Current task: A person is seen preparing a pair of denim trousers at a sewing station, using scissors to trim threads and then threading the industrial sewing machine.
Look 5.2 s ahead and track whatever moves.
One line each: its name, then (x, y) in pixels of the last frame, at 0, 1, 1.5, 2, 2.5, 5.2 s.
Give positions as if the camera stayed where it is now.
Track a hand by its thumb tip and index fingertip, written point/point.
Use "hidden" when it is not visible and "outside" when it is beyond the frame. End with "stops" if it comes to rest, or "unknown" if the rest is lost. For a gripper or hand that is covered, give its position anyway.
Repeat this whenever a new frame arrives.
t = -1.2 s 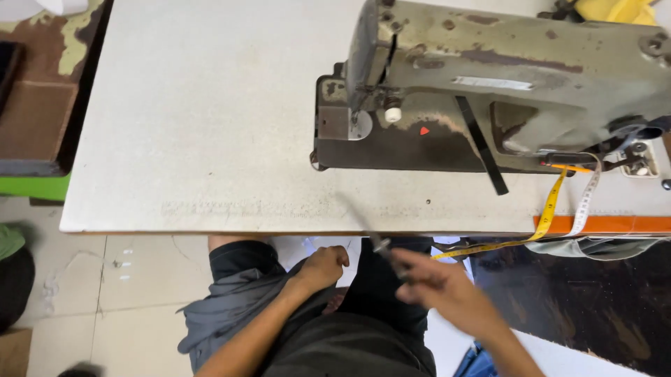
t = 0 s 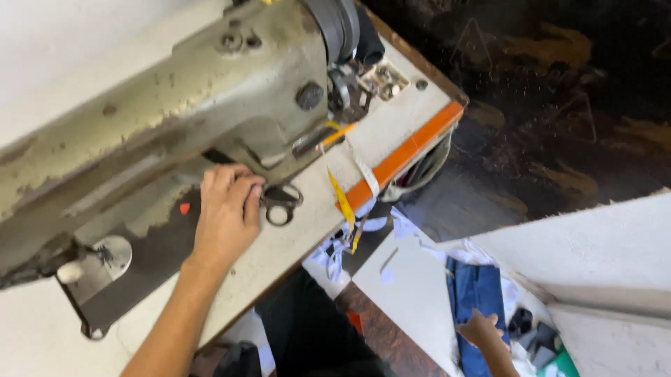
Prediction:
black-handled metal scissors: (268, 197) (269, 196) (259, 189) (236, 183) stops
left hand: (258, 184)/(259, 182) (258, 188)/(260, 186) (240, 189)/(240, 176) (77, 300)/(54, 302) (244, 354)/(257, 353) outside/(349, 376)
right hand: (469, 327)/(473, 311) (394, 87)/(399, 84) (375, 67)/(372, 56) (362, 70)/(355, 67) (197, 311)/(193, 300) (361, 97)/(363, 99)

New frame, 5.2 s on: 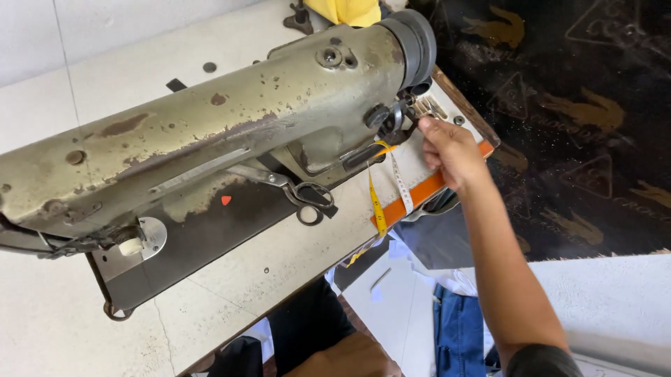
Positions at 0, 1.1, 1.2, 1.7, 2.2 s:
left hand: outside (343, 328)/(369, 297) (341, 334)/(366, 302) (336, 335)/(361, 306) (330, 333)/(355, 298)
right hand: (420, 123)/(418, 125) (410, 107)/(411, 97) (411, 105)/(410, 96) (413, 105)/(411, 96) (413, 104)/(405, 98)

